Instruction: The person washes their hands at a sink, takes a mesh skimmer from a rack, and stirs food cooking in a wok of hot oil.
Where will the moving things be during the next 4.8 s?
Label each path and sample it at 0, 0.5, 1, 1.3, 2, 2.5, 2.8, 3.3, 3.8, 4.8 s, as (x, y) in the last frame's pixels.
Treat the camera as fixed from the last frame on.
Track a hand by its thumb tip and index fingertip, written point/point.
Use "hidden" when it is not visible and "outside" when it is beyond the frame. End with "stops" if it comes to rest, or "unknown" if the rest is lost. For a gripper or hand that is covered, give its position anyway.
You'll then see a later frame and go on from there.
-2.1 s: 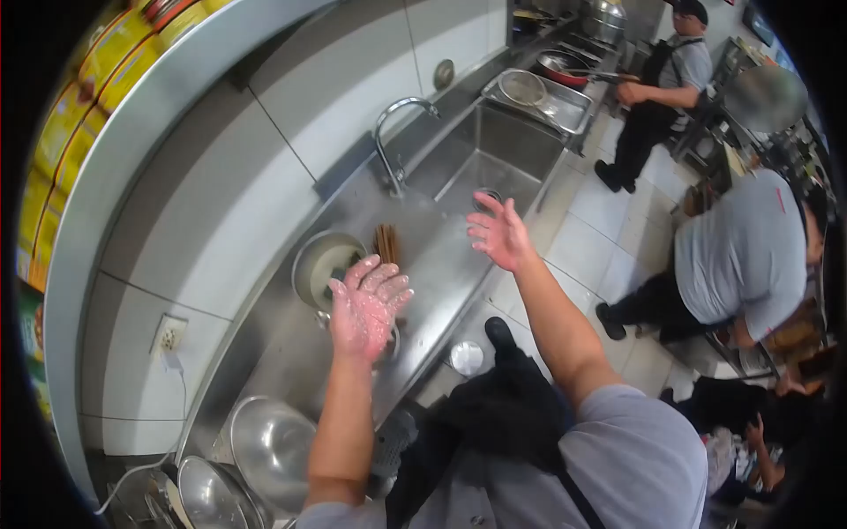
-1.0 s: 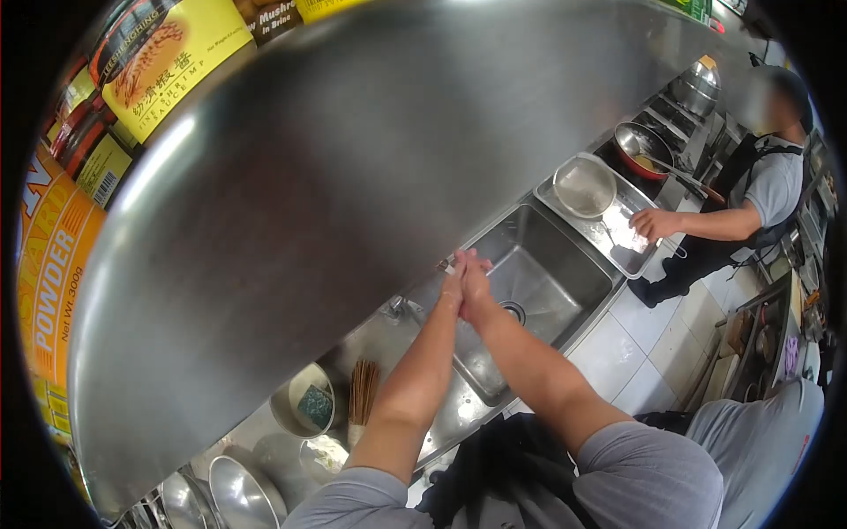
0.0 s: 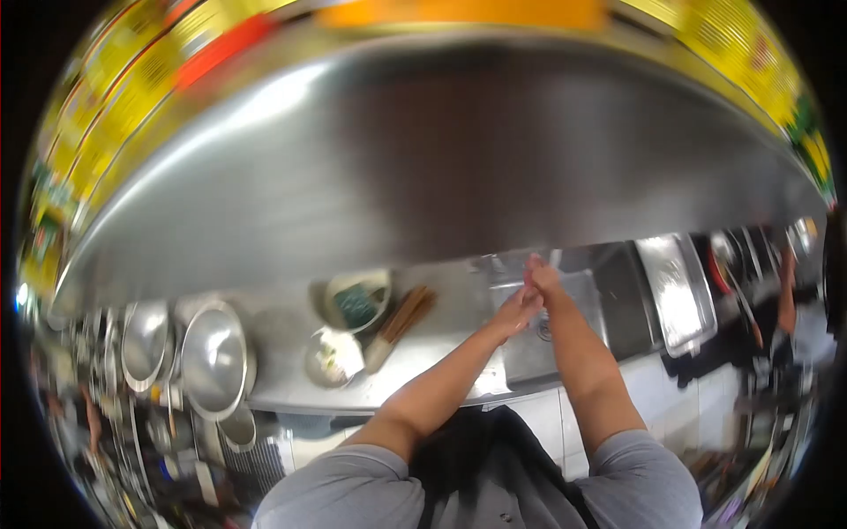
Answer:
white cloth towel: hidden hidden (192, 373) (192, 373) (192, 373) (186, 401) (178, 405) (176, 397) (175, 390) (175, 390)
left hand: (542, 298)/(533, 289) (312, 446)/(313, 436) (266, 511)/(265, 511) (222, 523)/(225, 520) (157, 470)/(160, 468) (149, 452)/(153, 450) (141, 417)/(150, 420) (119, 384)/(122, 378) (58, 248)/(56, 242) (50, 237)/(49, 228)
right hand: (530, 251)/(527, 267) (493, 268)/(498, 273) (251, 450)/(250, 446) (198, 502)/(196, 498) (158, 421)/(165, 414) (153, 433)/(158, 431) (144, 432)/(146, 433) (149, 411)/(151, 408) (185, 431)/(190, 428) (172, 427)/(177, 423)

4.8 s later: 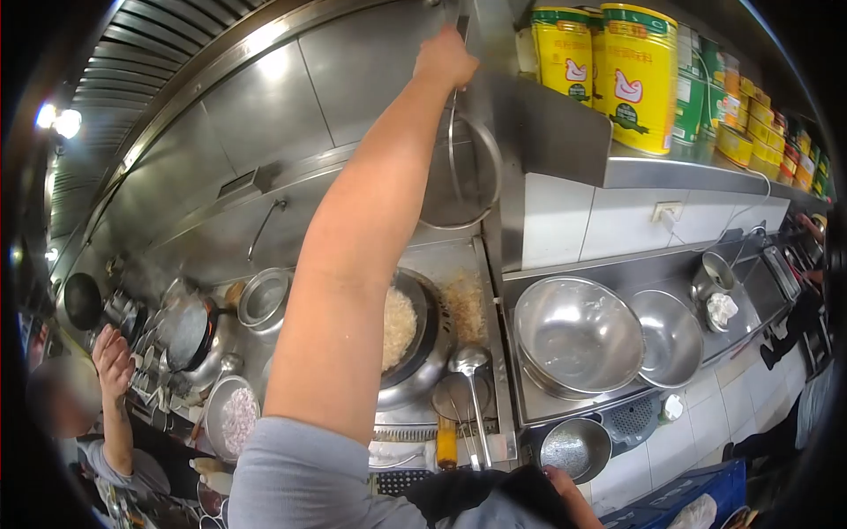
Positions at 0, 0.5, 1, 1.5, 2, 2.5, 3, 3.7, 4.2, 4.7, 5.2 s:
dark fine-mesh skimmer with metal handle: (458, 172) (504, 149) (321, 304) (240, 369) (218, 357) (196, 343) (175, 329) hidden hidden hidden hidden
silver-rimmed mesh skimmer with long handle: (459, 397) (459, 397) (459, 397) (459, 397) (459, 397) (459, 397) (456, 393) (432, 292) (443, 286) (453, 313) (450, 297)
steel ladle with wooden handle tip: (470, 360) (470, 360) (470, 360) (470, 360) (470, 360) (456, 360) (453, 363) (453, 363) (477, 355) stops
left hand: (465, 62)/(452, 50) (507, 50)/(480, 20) (229, 268)/(221, 264) (169, 353)/(161, 347) (288, 446)/(287, 438) (353, 479)/(359, 470) (327, 463)/(332, 454) (390, 478)/(401, 472) (543, 469)/(541, 458) (492, 478)/(490, 471) (363, 458)/(377, 449)
right hand: (539, 480)/(538, 473) (537, 474)/(538, 469) (521, 477)/(521, 469) (463, 476)/(476, 466) (466, 480)/(482, 461) (470, 474)/(477, 463) (480, 481)/(487, 471) (469, 414)/(474, 408) (486, 418)/(487, 407) (486, 424)/(482, 420) (454, 412)/(460, 402)

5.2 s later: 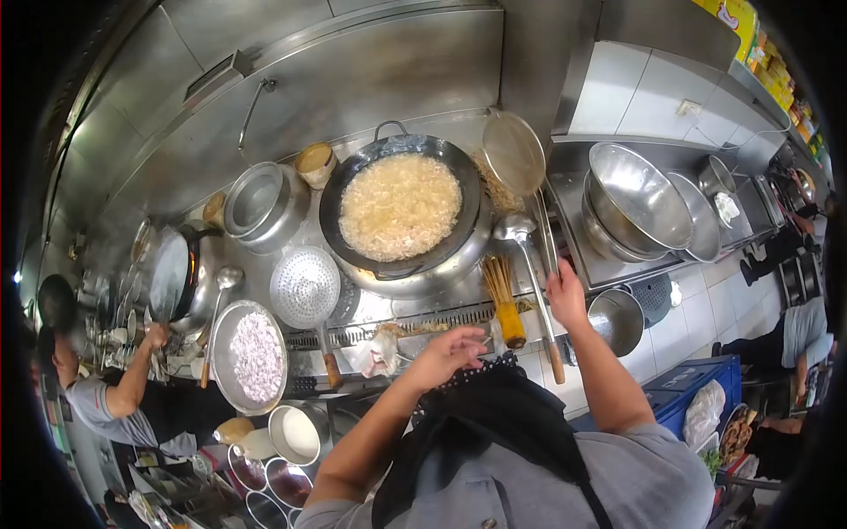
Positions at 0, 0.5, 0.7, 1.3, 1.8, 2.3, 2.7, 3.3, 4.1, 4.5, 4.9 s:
silver-rimmed mesh skimmer with long handle: (513, 153) (528, 219) (528, 242) (528, 242) (528, 242) (528, 242) (528, 242) (528, 242) (499, 249) (519, 191) (443, 129)
large steel mixing bowl with residue: (641, 196) (641, 196) (641, 198) (637, 201) (637, 195) (708, 249) (686, 227) hidden hidden hidden hidden
shiny steel mixing bowl: (696, 218) (696, 218) (696, 218) (696, 218) (700, 229) (790, 308) (757, 249) (686, 212) stops
left hand: (476, 350)/(482, 334) (600, 244)/(600, 233) (611, 189)/(600, 188) (616, 193)/(611, 192) (621, 197)/(620, 187) (706, 239)/(701, 233) (693, 244)/(687, 241) (508, 350)/(508, 338) (293, 525)/(317, 526) outside unknown
right hand: (551, 275)/(551, 264) (573, 340)/(574, 327) (584, 337)/(580, 329) (713, 273)/(705, 275) (715, 265)/(716, 268) (780, 367)/(781, 366) (764, 299)/(766, 304) (671, 288)/(663, 296) (528, 358)/(532, 353) (554, 316)/(554, 315) (525, 206)/(515, 183)

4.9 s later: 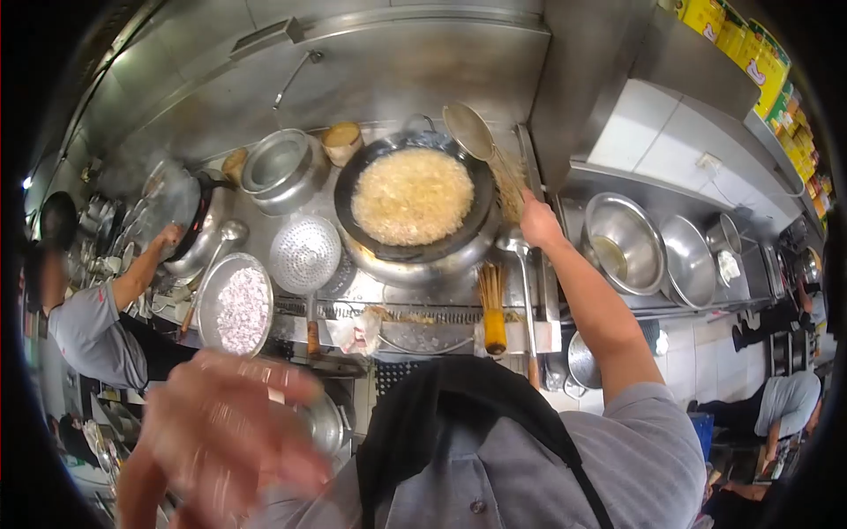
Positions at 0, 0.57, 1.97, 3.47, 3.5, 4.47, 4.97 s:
silver-rimmed mesh skimmer with long handle: (470, 132) (411, 168) (456, 134) (409, 150) (410, 150) (397, 166) (386, 184)
left hand: outside (350, 433)/(352, 430) (346, 423)/(347, 422) (342, 414)/(344, 410) (342, 414)/(344, 409) (346, 429)/(347, 422) (353, 438)/(357, 429)
right hand: (531, 217)/(526, 194) (476, 211)/(464, 202) (515, 210)/(507, 185) (485, 241)/(481, 217) (486, 241)/(482, 217) (461, 236)/(453, 208) (451, 260)/(441, 231)

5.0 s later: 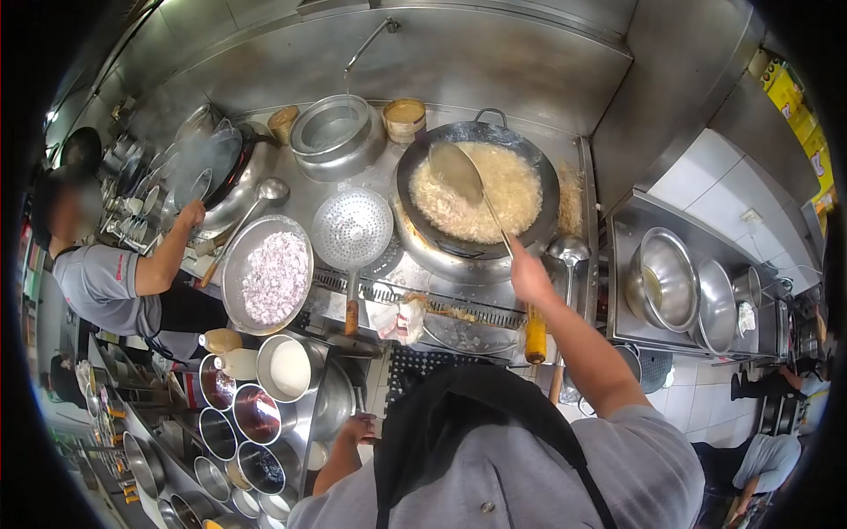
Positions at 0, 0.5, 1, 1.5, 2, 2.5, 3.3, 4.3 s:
dark fine-mesh skimmer with metal handle: (199, 186) (199, 186) (199, 186) (199, 186) (199, 186) (199, 186) hidden (300, 226)
silver-rimmed mesh skimmer with long handle: (457, 173) (479, 194) (483, 172) (491, 196) (479, 215) (487, 218) (547, 145) (494, 155)
left hand: (370, 423)/(375, 414) (362, 391)/(365, 381) (363, 397)/(368, 389) (370, 392)/(376, 385) (364, 406)/(371, 400) (359, 398)/(366, 390) (251, 250)/(235, 247) (270, 197)/(273, 201)
right hand: (521, 267)/(515, 236) (582, 245)/(556, 213) (571, 222)/(547, 190) (592, 247)/(566, 216) (608, 312)/(586, 271) (580, 306)/(562, 268) (588, 233)/(584, 207) (539, 257)/(539, 234)

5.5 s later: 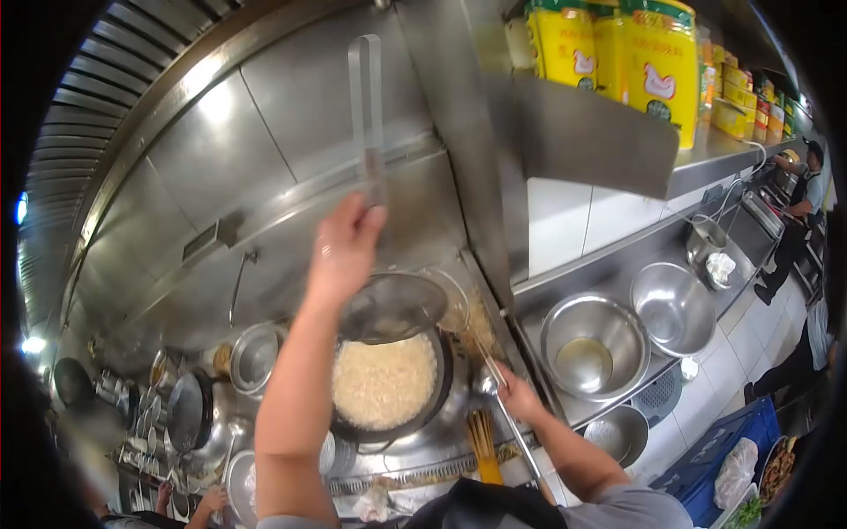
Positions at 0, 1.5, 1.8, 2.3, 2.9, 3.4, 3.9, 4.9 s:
dark fine-mesh skimmer with metal handle: (392, 308) (494, 184) stops
silver-rimmed mesh skimmer with long handle: (443, 299) (368, 340) (340, 373) (321, 400) (348, 426) (342, 406) (332, 381) (363, 390)
left hand: (378, 210)/(362, 222) (314, 505)/(320, 500) outside outside (409, 517)/(394, 512) outside outside outside
right hand: (502, 387)/(498, 362) (433, 378)/(426, 364) (410, 400)/(401, 388) (417, 445)/(401, 421) (457, 481)/(435, 455) (433, 452)/(406, 426) (408, 428)/(390, 402) (428, 435)/(415, 414)

